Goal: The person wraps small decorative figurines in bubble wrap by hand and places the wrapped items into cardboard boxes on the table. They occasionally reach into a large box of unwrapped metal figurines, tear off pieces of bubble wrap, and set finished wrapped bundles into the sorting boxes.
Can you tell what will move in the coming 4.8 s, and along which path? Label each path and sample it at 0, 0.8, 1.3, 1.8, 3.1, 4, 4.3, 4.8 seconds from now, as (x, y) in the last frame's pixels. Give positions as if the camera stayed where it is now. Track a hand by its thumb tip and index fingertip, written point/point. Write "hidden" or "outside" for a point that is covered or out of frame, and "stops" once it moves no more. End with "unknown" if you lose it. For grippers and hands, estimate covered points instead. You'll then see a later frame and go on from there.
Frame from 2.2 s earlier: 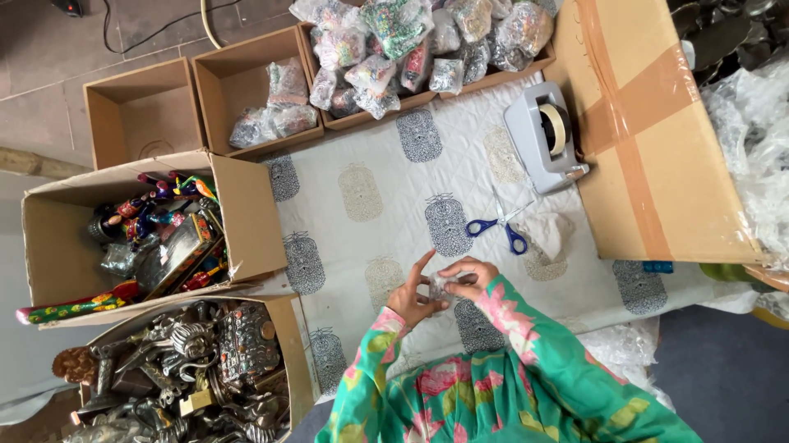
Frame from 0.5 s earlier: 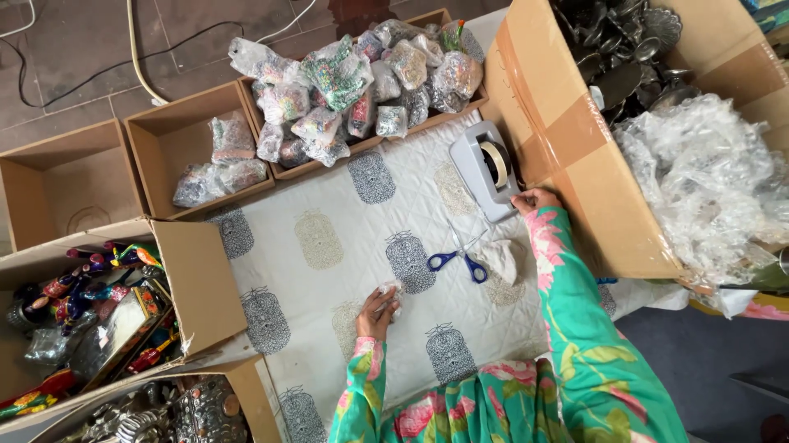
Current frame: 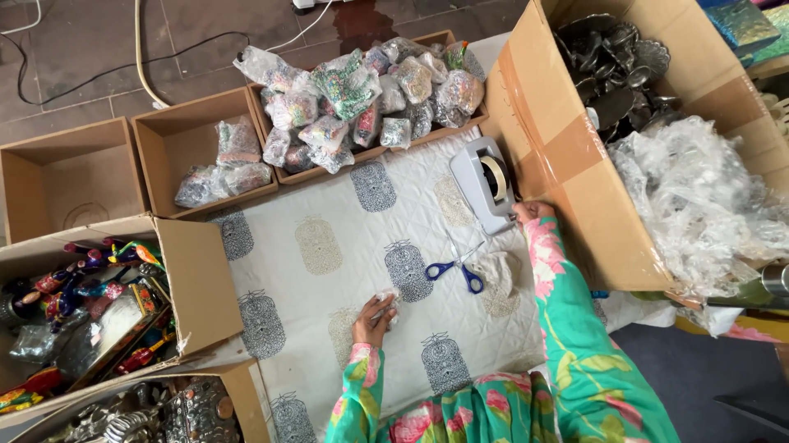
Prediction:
small bubble-wrapped figurine: (387, 305) (390, 307) (388, 303) (396, 295) (403, 295) (414, 302) (415, 301) (405, 300)
left hand: (394, 310)/(389, 295) (396, 311)/(392, 295) (395, 309)/(391, 293) (405, 305)/(401, 289) (406, 308)/(384, 307) (422, 314)/(407, 289) (421, 313)/(418, 298) (412, 311)/(408, 297)
right hand: (514, 204)/(517, 207) (521, 222)/(536, 225) (520, 224)/(530, 229) (441, 281)/(450, 274) (444, 279)/(453, 271) (424, 300)/(434, 268) (428, 293)/(442, 263) (436, 292)/(448, 279)

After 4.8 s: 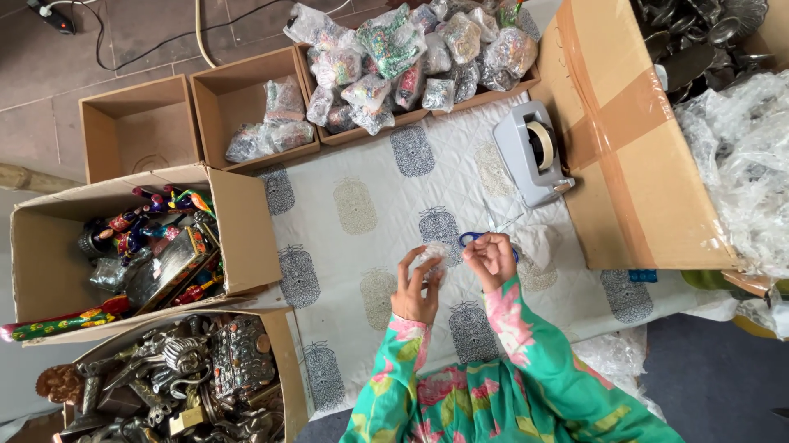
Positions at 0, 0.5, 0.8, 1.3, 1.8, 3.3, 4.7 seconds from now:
small bubble-wrapped figurine: (434, 263) (437, 262) (438, 262) (430, 268) (424, 267) (430, 275) (425, 292)
left hand: (440, 274)/(437, 260) (439, 279)/(441, 264) (440, 279)/(442, 266) (437, 279)/(435, 269) (428, 275)/(412, 265) (425, 286)/(411, 281) (399, 267)/(407, 269)
right hand: (466, 257)/(479, 245) (454, 261)/(466, 252) (452, 262)/(467, 258) (446, 269)/(461, 263) (457, 256)/(456, 248) (438, 276)/(442, 253) (453, 309)/(430, 285)

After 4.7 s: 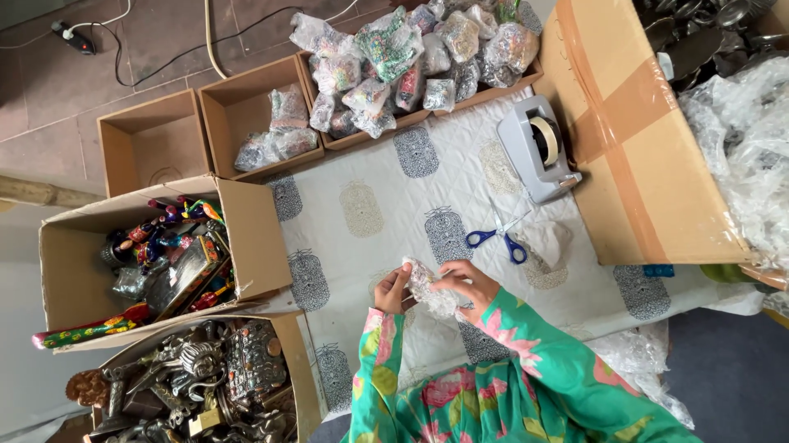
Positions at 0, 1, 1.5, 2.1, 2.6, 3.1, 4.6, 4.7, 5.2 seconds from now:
left hand: (406, 266)/(415, 268) (454, 300)/(431, 257) (436, 284)/(420, 250) (439, 287)/(432, 255) (444, 292)/(435, 259) (437, 284)/(429, 259) stops
right hand: (459, 307)/(435, 284) (455, 295)/(453, 271) (451, 295)/(445, 269) (448, 291)/(441, 262) (455, 291)/(445, 271) (450, 284)/(441, 266) (564, 180)/(579, 180) (568, 186)/(583, 189) (565, 192)/(577, 195)

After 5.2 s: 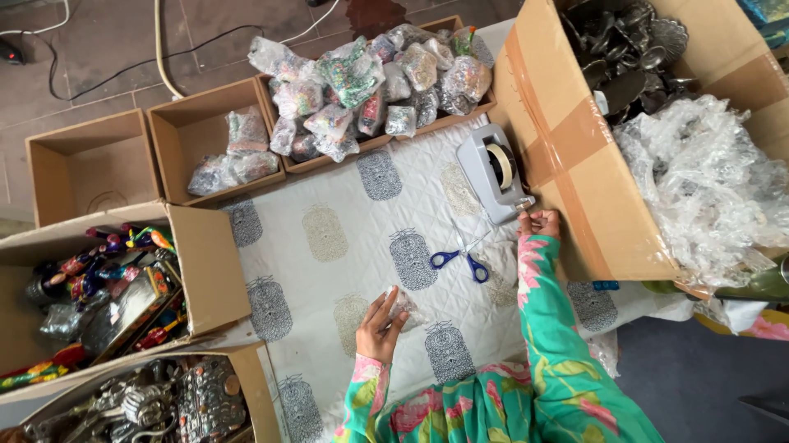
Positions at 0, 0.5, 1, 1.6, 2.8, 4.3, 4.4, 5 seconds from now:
left hand: (406, 314)/(396, 288) (411, 314)/(404, 288) (412, 312)/(408, 294) (413, 316)/(405, 297) (390, 308)/(361, 295) (407, 311)/(399, 290) stops
right hand: (523, 212)/(533, 215) (460, 271)/(471, 262) (425, 297)/(437, 288) (417, 299)/(437, 290) (423, 297)/(418, 294) (416, 311)/(415, 305) (417, 310)/(414, 298) (418, 309)/(420, 293)

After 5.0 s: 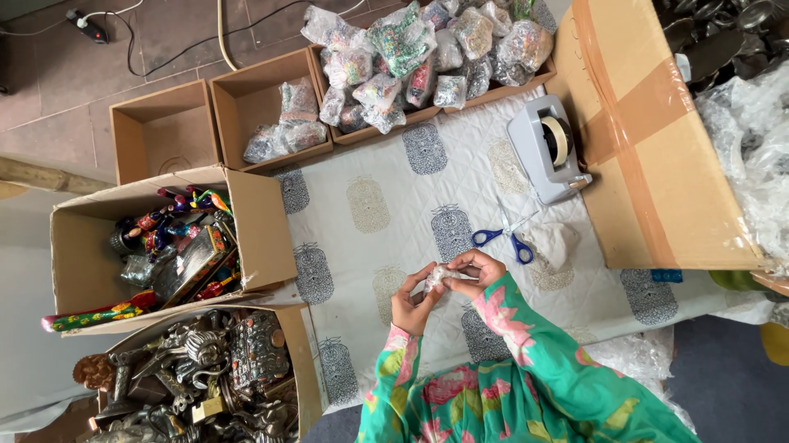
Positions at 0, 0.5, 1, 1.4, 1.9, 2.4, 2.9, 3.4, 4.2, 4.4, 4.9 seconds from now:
left hand: (441, 288)/(434, 266) (431, 283)/(428, 271) (437, 283)/(432, 268) (441, 289)/(436, 272) (430, 277)/(430, 266) (431, 260)/(428, 252) (429, 261)/(426, 253) stops
right hand: (451, 283)/(454, 267) (450, 282)/(444, 257) (446, 284)/(446, 270) (449, 285)/(455, 272) (452, 284)/(445, 257) (576, 177)/(584, 172) (574, 167)/(581, 168) (576, 177)/(586, 173) (585, 185)/(577, 191) (578, 190)/(575, 195) (571, 189)/(571, 190)

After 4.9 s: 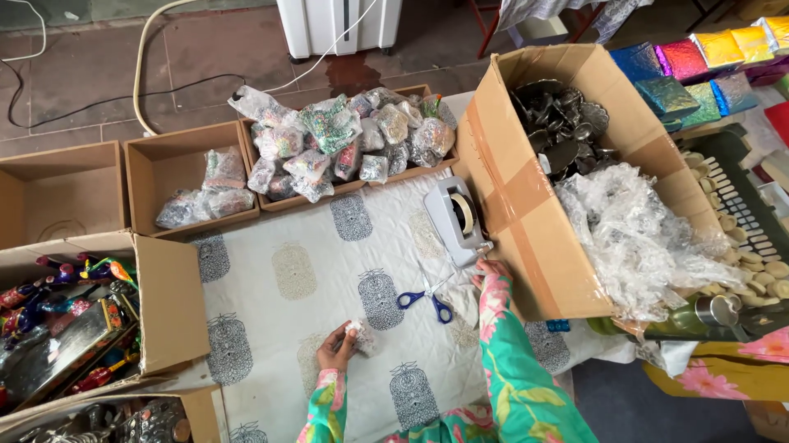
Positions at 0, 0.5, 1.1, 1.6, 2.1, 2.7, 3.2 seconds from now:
small bubble-wrapped figurine: (360, 337) (354, 336) (361, 338) (360, 346) (359, 347) (266, 300) (229, 197)
left hand: (352, 330)/(350, 323) (347, 330)/(345, 322) (357, 344)/(351, 331) (360, 352)/(351, 335) (356, 353)/(350, 342) (263, 303)/(253, 294) (235, 203)/(225, 185)
right hand: (481, 259)/(481, 260) (482, 271)/(486, 271) (388, 343)/(391, 341) (366, 359)/(371, 360) (368, 347)/(388, 333) (387, 338)/(387, 335) (398, 320)/(402, 317)

